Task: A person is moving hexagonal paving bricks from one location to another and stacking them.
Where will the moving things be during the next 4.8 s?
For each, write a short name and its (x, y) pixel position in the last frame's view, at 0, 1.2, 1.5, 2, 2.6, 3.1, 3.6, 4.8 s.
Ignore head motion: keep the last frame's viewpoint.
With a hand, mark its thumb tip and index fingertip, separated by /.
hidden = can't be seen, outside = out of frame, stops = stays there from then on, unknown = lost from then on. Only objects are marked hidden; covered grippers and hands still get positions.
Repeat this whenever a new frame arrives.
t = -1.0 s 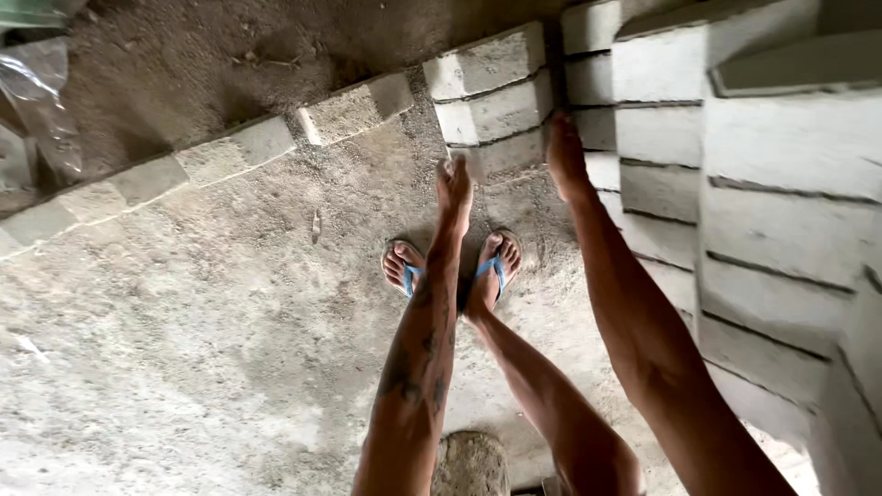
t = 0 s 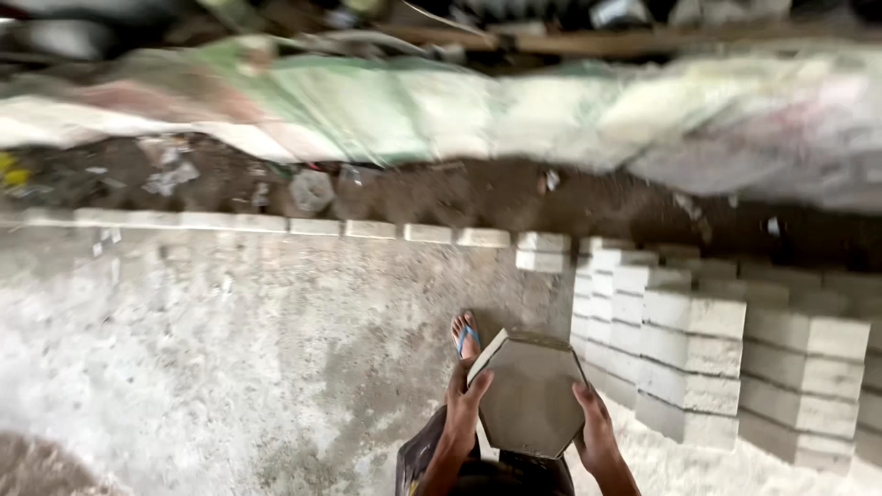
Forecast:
small stack of gray hexagonal paving bricks: (528, 395) outside outside outside outside outside outside outside
left hand: (486, 370)/(487, 360) outside outside outside outside outside outside outside
right hand: (570, 416)/(579, 382) outside outside outside outside outside outside outside

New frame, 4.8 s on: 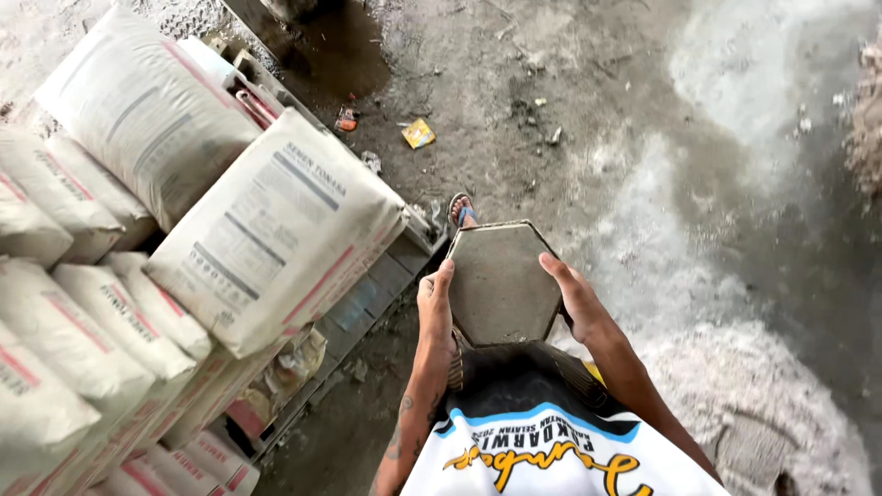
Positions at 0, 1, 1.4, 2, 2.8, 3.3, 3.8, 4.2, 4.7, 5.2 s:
small stack of gray hexagonal paving bricks: (502, 284) outside outside outside outside outside outside outside outside outside
left hand: (447, 264)/(448, 280) outside outside outside outside outside outside outside outside outside
right hand: (545, 258)/(544, 261) outside outside outside outside outside outside outside outside outside

